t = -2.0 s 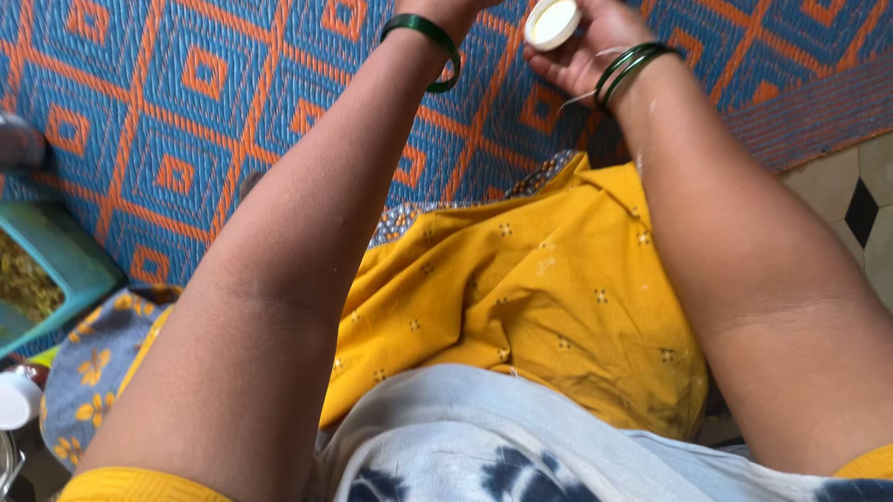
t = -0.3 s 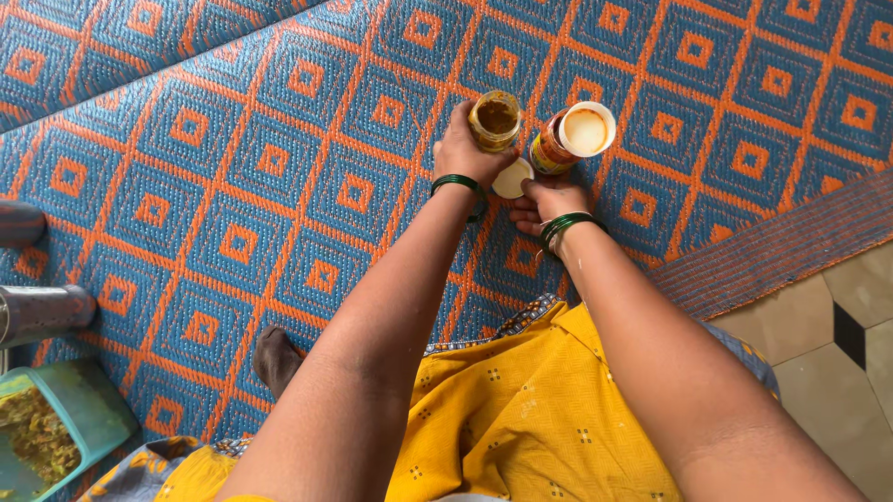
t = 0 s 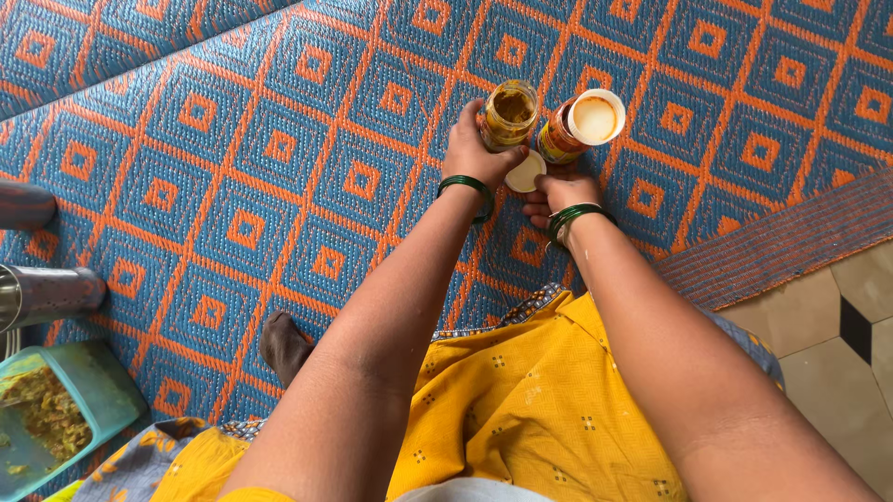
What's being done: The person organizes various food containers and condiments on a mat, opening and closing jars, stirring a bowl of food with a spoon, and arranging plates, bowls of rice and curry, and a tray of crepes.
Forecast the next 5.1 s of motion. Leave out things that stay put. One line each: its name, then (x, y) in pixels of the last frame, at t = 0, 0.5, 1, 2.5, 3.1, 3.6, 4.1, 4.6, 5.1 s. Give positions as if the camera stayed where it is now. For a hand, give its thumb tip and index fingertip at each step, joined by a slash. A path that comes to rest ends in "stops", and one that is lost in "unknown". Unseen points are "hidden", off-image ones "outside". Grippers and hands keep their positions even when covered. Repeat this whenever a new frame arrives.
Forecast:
small cream jar lid: (525, 170) (514, 171) (497, 195) stops
steel tumbler: (45, 294) (45, 294) (45, 294) (58, 289) (330, 110) (498, 47) (492, 56) (517, 37) (517, 37)
left hand: (525, 154)/(477, 103) (474, 185)/(451, 134) (234, 300)/(243, 308) (134, 346)/(132, 350) (277, 274)/(247, 248) (379, 243)/(347, 196) (392, 231)/(349, 183) (177, 355)/(172, 350) outside
right hand: (537, 177)/(533, 177) (531, 171)/(531, 180) (532, 174)/(531, 191) outside (257, 182)/(235, 95) (463, 69)/outside (460, 78)/(486, 4) (297, 181)/(310, 201) (94, 395)/(139, 388)

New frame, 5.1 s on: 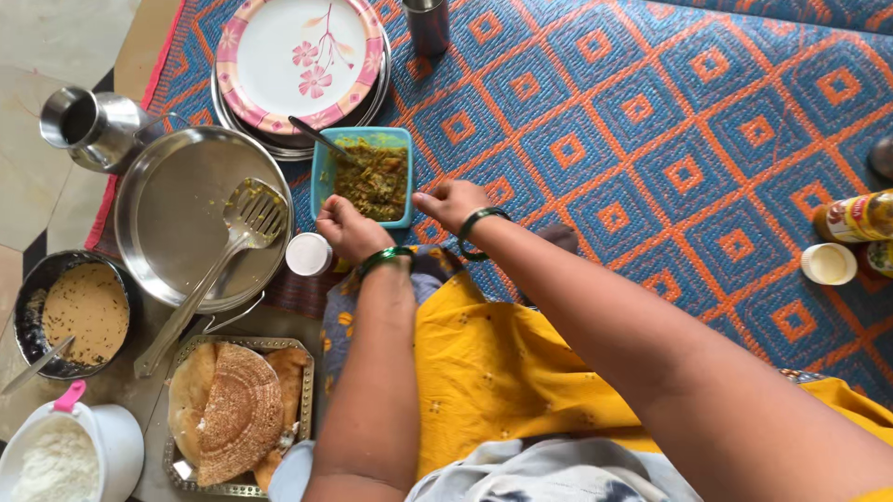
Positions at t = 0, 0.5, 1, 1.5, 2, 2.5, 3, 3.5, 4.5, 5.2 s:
teal square container of curry: (363, 177) (410, 148) (650, 220) (729, 260) (775, 218) (840, 136) (866, 115) (848, 127) stops
steel spoon: (324, 141) (376, 102) (681, 145) (848, 284) outside (880, 172) (876, 163) (887, 161) stops
dark red sauce jar with foil seal: (315, 258) (315, 258) (315, 258) (315, 258) (315, 258) (315, 258) (315, 258) (315, 258) (315, 258) (320, 231)
white jar lid with red sauce stain inside: (307, 254) (307, 254) (307, 254) (307, 254) (307, 254) (307, 254) (307, 254) (307, 254) (307, 254) (310, 231)
left hand: (330, 199)/(336, 197) (370, 171)/(333, 198) (591, 211)/(572, 180) (669, 251)/(650, 217) (731, 226)/(693, 197) (810, 152)/(749, 138) (824, 102)/(782, 103) (833, 116)/(794, 113) (500, 183)/(494, 184) (501, 162)/(503, 174)
right hand: (420, 199)/(434, 216) (463, 166)/(459, 174) (714, 164)/(789, 109) (840, 276)/(842, 264) outside outside (819, 206)/(849, 185) (797, 219)/(845, 199) (506, 171)/(514, 182) (336, 240)/(309, 210)

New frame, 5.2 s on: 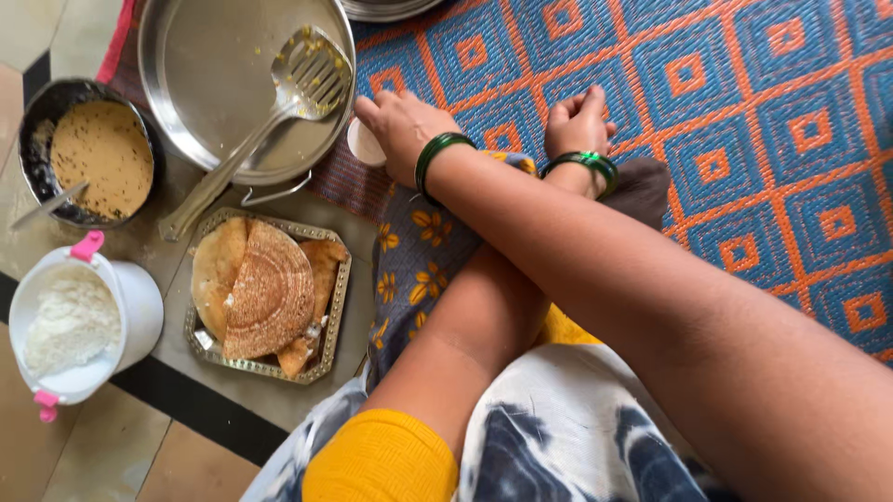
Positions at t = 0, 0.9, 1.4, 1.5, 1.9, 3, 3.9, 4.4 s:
dark red sauce jar with foil seal: (374, 142) (532, 52) (805, 246) (820, 258) (780, 327) (737, 279) (727, 264) (727, 258)
white jar lid with red sauce stain inside: (364, 141) (566, 29) (873, 243) (882, 254) (859, 323) (862, 315) (821, 300) (817, 301)
left hand: (597, 83)/(594, 100) (610, 101)/(577, 104) (787, 312)/(860, 197) (814, 322)/(876, 213) (791, 383)/(800, 308) (753, 330)/(778, 255) (750, 305)/(786, 233) (741, 294)/(782, 227)
right hand: (392, 155)/(365, 114) (551, 54)/outside (844, 252)/outside (860, 268)/outside (833, 312)/(864, 293) (847, 336)/(874, 324) (795, 330)/(804, 280) (783, 323)/(800, 269)

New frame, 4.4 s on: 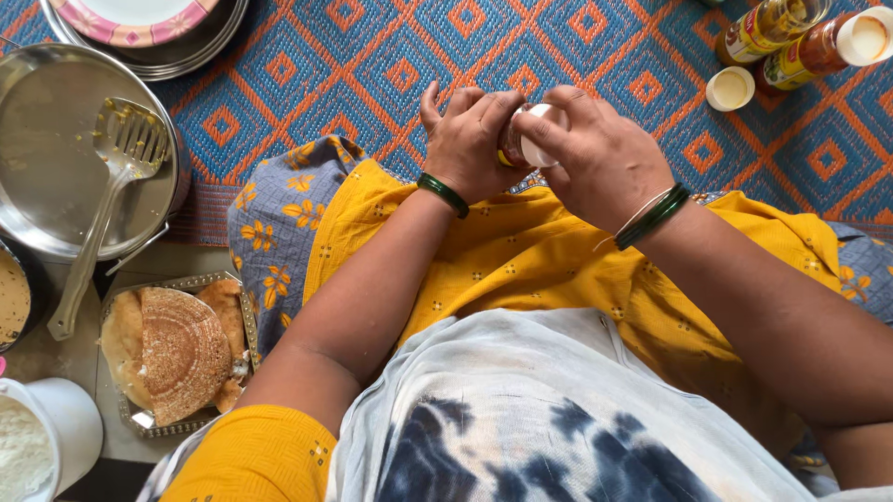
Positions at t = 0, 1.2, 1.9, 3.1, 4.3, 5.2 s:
dark red sauce jar with foil seal: (512, 142) (529, 140) (536, 147) (533, 169) (532, 163) (530, 154)
white jar lid with red sauce stain inside: (543, 135) (597, 141) (614, 136) (562, 152) stops
left hand: (533, 166)/(522, 98) (550, 178)/(533, 98) (548, 194)/(533, 111) (546, 201)/(547, 127) (547, 192)/(547, 119) (544, 189)/(541, 110)
right hand: (535, 164)/(510, 113) (612, 132)/(599, 100) (648, 80)/(591, 108) (545, 181)/(570, 131) (565, 165)/(591, 145) (564, 177)/(553, 111)

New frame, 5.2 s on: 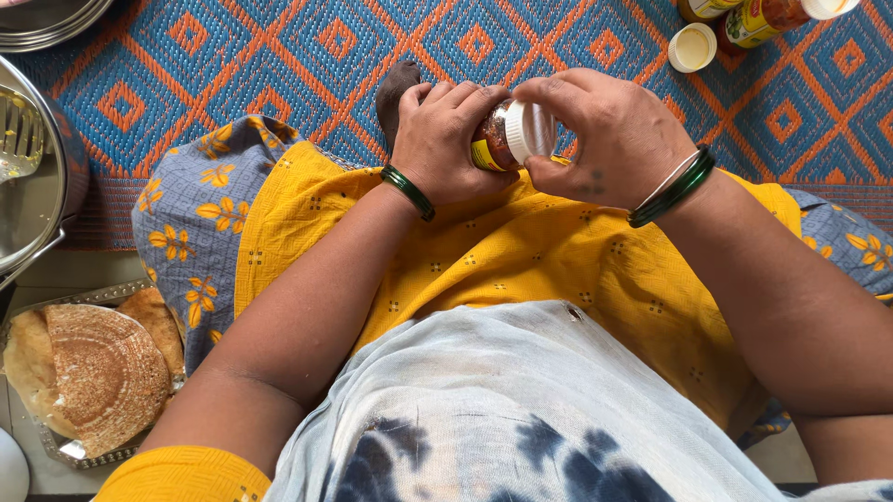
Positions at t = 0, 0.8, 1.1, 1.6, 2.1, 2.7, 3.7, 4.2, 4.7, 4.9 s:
dark red sauce jar with foil seal: (495, 138) (500, 146) (499, 149) (490, 137) (488, 134) (501, 116) (499, 138) (500, 141) (522, 127) (541, 108)
white jar lid with red sauce stain inside: (530, 131) (538, 136) (525, 138) (517, 129) (521, 122) (558, 88) (533, 122) (538, 113) (566, 105) (577, 90)
left hand: (512, 175)/(506, 91) (518, 179)/(513, 101) (514, 185)/(513, 101) (509, 170)/(499, 90) (506, 166)/(499, 86) (510, 168)/(496, 79) (510, 166)/(518, 90) (514, 168)/(523, 93) (529, 152)/(540, 78) (554, 131)/(560, 68)
right hand: (532, 162)/(518, 91) (517, 149)/(538, 97) (532, 168)/(507, 141) (512, 165)/(500, 94) (501, 142)/(533, 94) (556, 129)/(555, 51) (532, 162)/(516, 109) (530, 156)/(523, 101) (538, 136)/(542, 75) (553, 98)/(575, 32)

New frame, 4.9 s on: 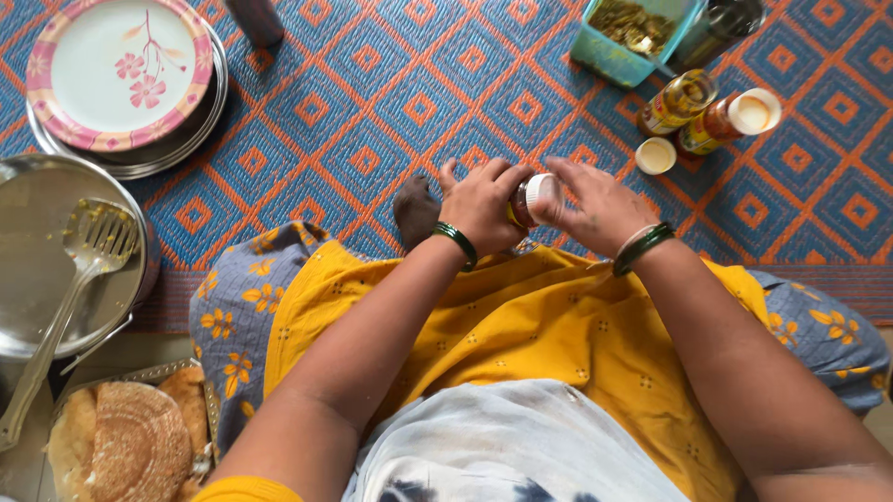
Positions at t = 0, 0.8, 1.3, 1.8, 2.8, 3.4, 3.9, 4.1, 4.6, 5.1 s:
white jar lid with orange-stained inside: (755, 112) (755, 112) (755, 112) (755, 112) (755, 112) (775, 109) (681, 165) (673, 159) hidden hidden
dark red sauce jar with foil seal: (522, 204) (586, 168) (620, 123) (632, 79) (634, 83) (634, 83) (634, 83) (634, 83) hidden hidden
white jar lid with red sauce stain inside: (543, 198) (613, 151) (654, 91) (645, 123) (621, 142) (628, 137) (628, 137) (628, 137) hidden hidden
left hand: (534, 222)/(534, 174) (595, 199)/(588, 142) (623, 139)/(630, 96) (641, 109)/(623, 63) (599, 151)/(592, 139) (590, 164)/(576, 154) (537, 197)/(530, 188) (522, 200)/(518, 192) (195, 168)/(207, 173) (88, 305)/(152, 301)
right hand: (528, 199)/(543, 151) (591, 177)/(601, 139) (620, 121)/(645, 85) (631, 138)/(647, 126) (650, 181)/(681, 180) (736, 138)/(764, 132) (659, 182)/(678, 175) (656, 181)/(681, 175) (517, 118)/(526, 142) (156, 202)/(172, 198)

